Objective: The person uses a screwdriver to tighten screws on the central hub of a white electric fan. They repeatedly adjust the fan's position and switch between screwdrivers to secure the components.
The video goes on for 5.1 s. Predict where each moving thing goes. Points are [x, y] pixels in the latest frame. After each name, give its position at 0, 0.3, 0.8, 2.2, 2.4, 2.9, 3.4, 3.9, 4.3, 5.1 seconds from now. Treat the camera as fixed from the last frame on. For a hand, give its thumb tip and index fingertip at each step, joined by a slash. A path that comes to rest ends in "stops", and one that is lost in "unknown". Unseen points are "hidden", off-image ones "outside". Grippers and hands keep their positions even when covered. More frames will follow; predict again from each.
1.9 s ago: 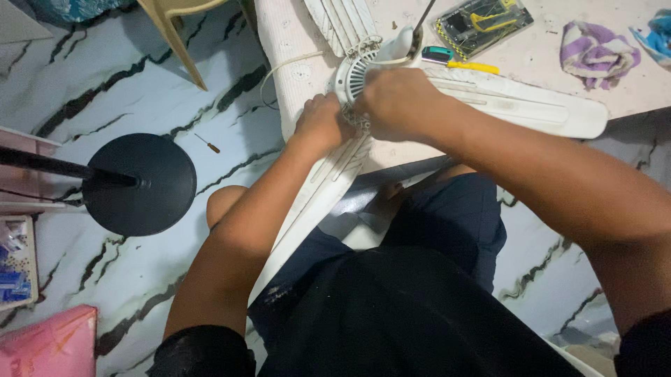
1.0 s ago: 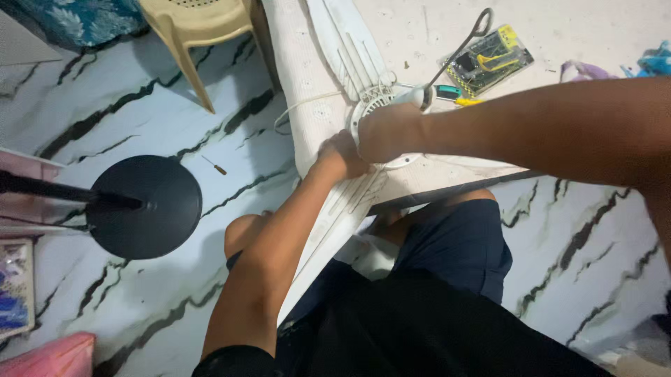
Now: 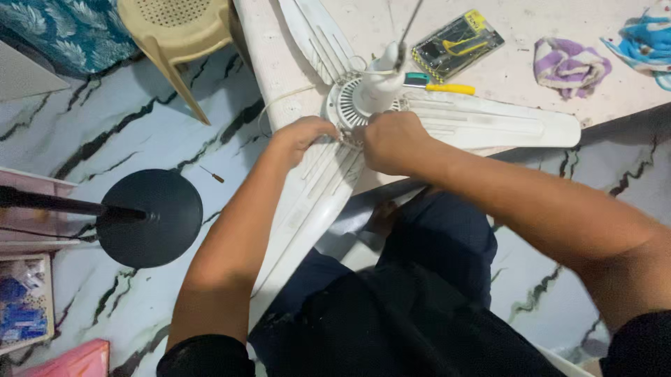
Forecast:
white three-blade ceiling fan: [362, 105] [362, 108] [373, 109] [359, 53] [355, 57] [358, 63] [352, 63] [353, 61] [358, 70] [354, 70]
left hand: [341, 134]/[340, 135] [339, 108]/[344, 116] [343, 110]/[350, 113] [342, 54]/[326, 16] [345, 61]/[315, 11] [346, 69]/[317, 12] [336, 73]/[294, 22] [342, 100]/[336, 27] [346, 96]/[340, 21] [344, 95]/[335, 26]
right hand: [371, 150]/[363, 142] [369, 150]/[368, 147] [375, 160]/[371, 149] [382, 126]/[362, 110] [373, 128]/[355, 111] [377, 135]/[359, 121] [378, 134]/[357, 117] [370, 130]/[356, 117] [377, 138]/[359, 122] [371, 135]/[363, 122]

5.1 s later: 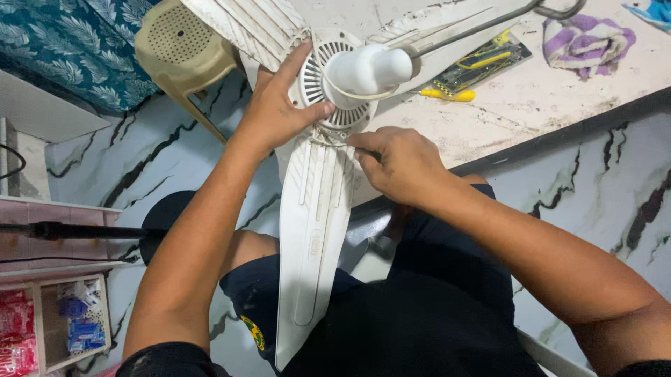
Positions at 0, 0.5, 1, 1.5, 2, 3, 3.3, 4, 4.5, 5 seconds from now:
white three-blade ceiling fan: [338, 84] [339, 82] [343, 84] [343, 81] [342, 83] [337, 86] [336, 85] [340, 85] [330, 93] [341, 99]
left hand: [331, 111]/[309, 42] [334, 116]/[311, 40] [329, 101]/[312, 36] [332, 101]/[313, 31] [328, 95]/[312, 35] [298, 82]/[270, 80] [319, 84]/[259, 53] [323, 80]/[303, 73] [308, 94]/[300, 90] [326, 108]/[332, 111]
right hand: [359, 155]/[350, 140] [364, 156]/[353, 140] [365, 154]/[352, 147] [366, 147]/[348, 137] [355, 154]/[340, 140] [358, 139]/[359, 129] [359, 138]/[361, 128] [360, 144]/[357, 135] [343, 134]/[340, 138] [351, 135]/[351, 138]

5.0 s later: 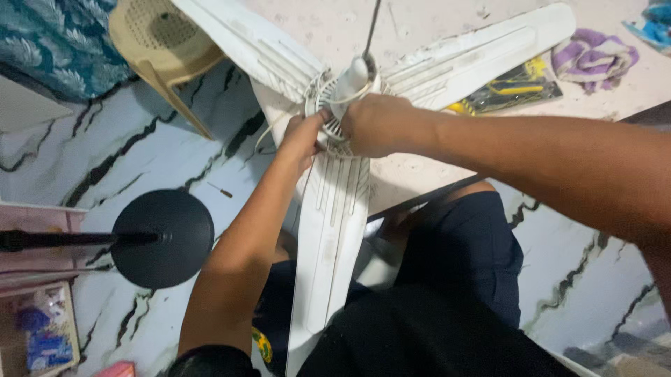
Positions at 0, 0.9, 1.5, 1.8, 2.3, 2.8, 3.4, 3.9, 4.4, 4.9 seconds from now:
white three-blade ceiling fan: [341, 103] [344, 103] [352, 111] [362, 98] [360, 100] [366, 102] [365, 110] [360, 109] [364, 92] [365, 90]
left hand: [326, 111]/[330, 114] [331, 119]/[333, 127] [345, 130]/[332, 116] [330, 116]/[344, 113] [346, 117]/[336, 126] [353, 124]/[345, 116] [349, 128]/[334, 134] [346, 125]/[339, 128] [342, 117]/[334, 118] [348, 123]/[347, 122]
right hand: [362, 143]/[359, 145] [360, 150]/[362, 152] [345, 156]/[336, 158] [346, 151]/[331, 159] [361, 149]/[360, 146] [354, 154]/[358, 152] [356, 166]/[360, 161] [358, 161]/[365, 162] [341, 135]/[343, 129] [341, 149]/[346, 139]

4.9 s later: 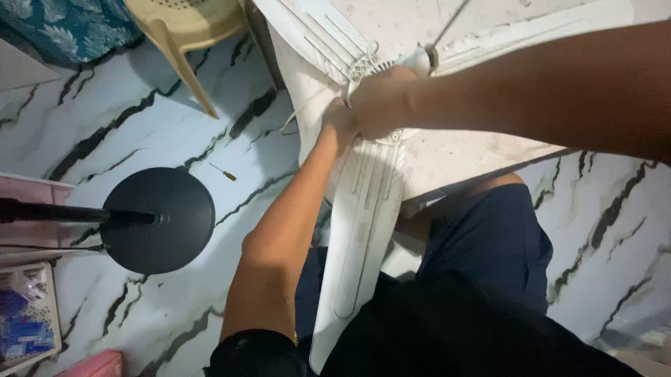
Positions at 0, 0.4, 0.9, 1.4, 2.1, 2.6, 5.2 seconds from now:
white three-blade ceiling fan: [390, 73] [392, 71] [385, 82] [376, 88] [371, 93] [372, 94] [403, 70]
left hand: [369, 107]/[367, 106] [363, 103]/[360, 104] [365, 96]/[352, 107] [356, 85]/[347, 105] [365, 115]/[335, 111] [391, 145]/[323, 109] [400, 120]/[347, 82]
right hand: [376, 129]/[379, 119] [378, 128]/[379, 120] [388, 137]/[394, 138] [414, 144]/[403, 136] [443, 148]/[435, 138] [447, 135]/[436, 126] unknown

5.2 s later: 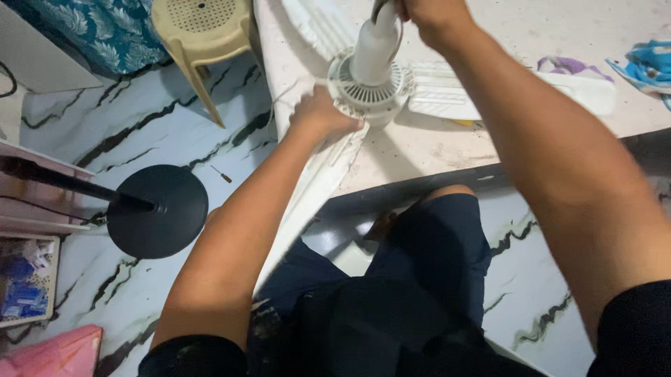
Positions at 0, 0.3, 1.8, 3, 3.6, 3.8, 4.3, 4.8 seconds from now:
white three-blade ceiling fan: [368, 86] [368, 96] [373, 105] [373, 105] [373, 104] [375, 104] [373, 105] [365, 107]
small dark-handled screwdriver: hidden hidden [392, 134] [391, 133] [390, 133] [390, 136] [385, 138] [364, 141]
left hand: [362, 127]/[324, 93] [362, 137]/[355, 116] [363, 135]/[334, 114] [362, 139]/[331, 111] [363, 139]/[332, 110] [364, 140]/[332, 111] [363, 140]/[336, 115] [360, 144]/[342, 134]

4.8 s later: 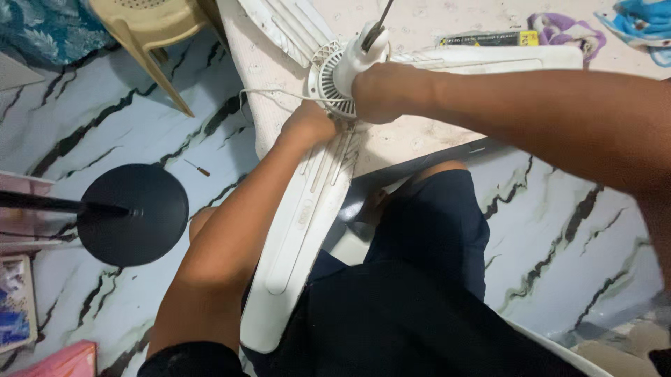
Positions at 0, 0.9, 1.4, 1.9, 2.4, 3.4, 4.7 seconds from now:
white three-blade ceiling fan: [346, 84] [361, 86] [360, 87] [360, 84] [357, 75] [358, 74] [348, 88]
small dark-handled screwdriver: [350, 121] [351, 126] [350, 127] hidden hidden [350, 114] [355, 82]
left hand: [345, 125]/[323, 115] [338, 122]/[326, 118] [345, 123]/[324, 116] [346, 122]/[329, 117] [346, 116]/[329, 117] [341, 117]/[330, 113] [343, 82]/[341, 56]
right hand: [379, 112]/[381, 108] [372, 128]/[379, 131] [372, 130]/[374, 130] [381, 135]/[387, 129] [365, 121]/[374, 117] [371, 118]/[378, 115] [345, 88]/[351, 78]

